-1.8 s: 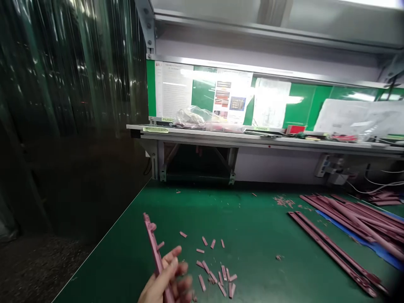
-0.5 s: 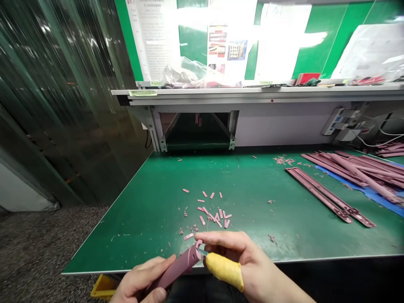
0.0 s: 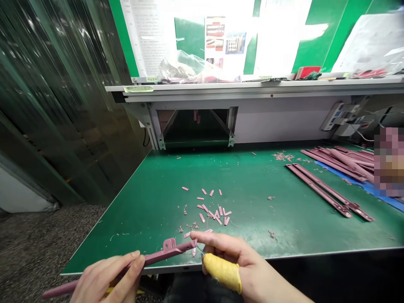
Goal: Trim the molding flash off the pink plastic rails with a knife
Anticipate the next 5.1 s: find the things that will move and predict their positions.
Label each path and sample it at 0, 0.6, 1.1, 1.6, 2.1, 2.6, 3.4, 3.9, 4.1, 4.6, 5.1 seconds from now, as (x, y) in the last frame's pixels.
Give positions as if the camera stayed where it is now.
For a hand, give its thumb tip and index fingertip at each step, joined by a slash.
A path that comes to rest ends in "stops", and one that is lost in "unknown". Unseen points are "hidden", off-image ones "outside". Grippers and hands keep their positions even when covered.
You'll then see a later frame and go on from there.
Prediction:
pink plastic rail: (126, 267) (177, 269) (182, 283) (166, 258) (169, 263) (164, 262) (170, 271) (180, 266) (185, 266) (191, 259) (189, 266)
red-handled trimming knife: (203, 251) (201, 223) (200, 239) outside (197, 276) (198, 291) (204, 256) (206, 246) (213, 234) (232, 186) (207, 215)
left hand: (130, 265)/(141, 261) (177, 239)/(183, 237) (186, 241)/(191, 234) (166, 207)/(172, 214) (170, 208)/(176, 215) (164, 207)/(172, 212) (172, 209)/(179, 215) (183, 216)/(188, 213) (187, 221)/(192, 213) (197, 242)/(196, 227) (193, 243)/(195, 233)
right hand: (204, 261)/(190, 239) (198, 231)/(197, 231) (189, 247)/(205, 247) outside (191, 284)/(186, 266) outside/(186, 282) (200, 266)/(194, 249) (204, 251)/(198, 240) (210, 236)/(204, 226) (234, 199)/(224, 189) (196, 227)/(206, 219)

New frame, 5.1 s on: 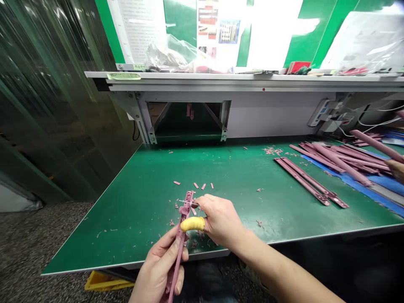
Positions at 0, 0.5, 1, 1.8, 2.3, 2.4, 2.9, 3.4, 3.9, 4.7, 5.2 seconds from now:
pink plastic rail: (178, 257) (170, 267) (155, 249) (175, 245) (174, 245) (165, 246) (83, 232) (51, 233) (135, 240) (111, 244) (148, 277)
red-handled trimming knife: (196, 207) (183, 253) (182, 270) (193, 203) (193, 208) (190, 220) (177, 285) (190, 245) (210, 255) (195, 260) (192, 249)
left hand: (182, 235)/(185, 225) (182, 224)/(185, 210) (162, 201)/(165, 191) (176, 232)/(181, 219) (177, 232)/(181, 219) (167, 220)/(171, 206) (97, 262)/(120, 238) (44, 261)/(67, 201) (162, 252)/(171, 225) (144, 266)/(172, 246) (162, 281)/(176, 241)
right hand: (185, 219)/(196, 211) (173, 263)/(190, 260) (186, 283)/(175, 277) (183, 207)/(188, 224) (187, 209)/(195, 222) (194, 214)/(186, 212) (175, 289)/(165, 283) (191, 252)/(183, 260) (185, 269)/(191, 278) (189, 263)/(201, 267) (187, 247)/(196, 251)

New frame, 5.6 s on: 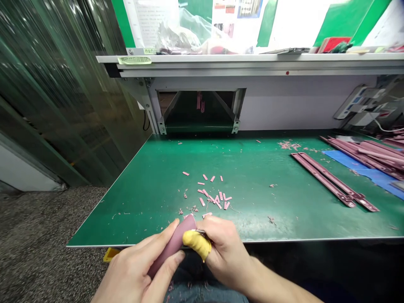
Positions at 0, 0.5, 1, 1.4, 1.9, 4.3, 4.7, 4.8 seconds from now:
pink plastic rail: (161, 259) (165, 224) (173, 218) (173, 216) (172, 212) hidden (317, 178) (317, 178)
pink plastic rail: hidden hidden hidden hidden hidden (201, 107) (191, 164) (170, 202)
red-handled trimming knife: (201, 232) (191, 264) (180, 301) (180, 287) (196, 298) hidden (237, 171) (237, 197)
left hand: (179, 259)/(184, 218) (161, 201)/(167, 198) (164, 193)/(171, 191) (165, 195)/(178, 186) (169, 196)/(170, 187) unknown
right hand: (189, 236)/(200, 250) outside/(182, 264) outside/(185, 297) outside/(182, 290) outside/(176, 302) (203, 110)/(205, 110) (221, 158)/(220, 166) (225, 176)/(214, 189)

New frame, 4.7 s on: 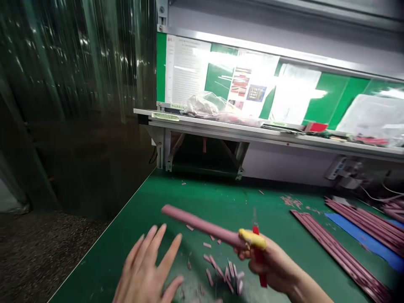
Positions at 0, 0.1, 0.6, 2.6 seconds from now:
pink plastic rail: (205, 227) (186, 295) outside outside
red-handled trimming knife: (258, 250) outside outside outside
right hand: (240, 228)/(237, 235) (255, 268)/(239, 280) outside outside

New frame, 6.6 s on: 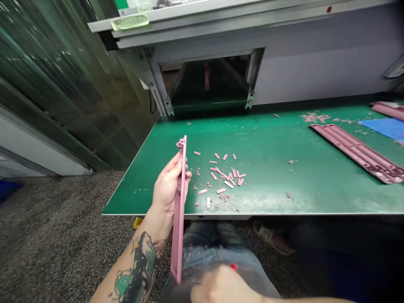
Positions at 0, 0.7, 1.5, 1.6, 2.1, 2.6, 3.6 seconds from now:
pink plastic rail: (181, 209) (198, 218) (129, 180) (115, 187) (127, 222) (146, 198) (161, 180)
red-handled trimming knife: (232, 268) (220, 185) (206, 240) (209, 244) (204, 229) (217, 215) (218, 213)
left hand: (186, 163)/(185, 153) (201, 202)/(204, 187) (133, 193)/(141, 171) (128, 216)/(137, 192) (146, 245)/(138, 197) unknown
right hand: outside/(203, 299) (205, 198)/(224, 195) (205, 248)/(198, 243) (205, 248)/(198, 243) (201, 232)/(197, 228) (209, 227)/(203, 221) (206, 236)/(220, 216)

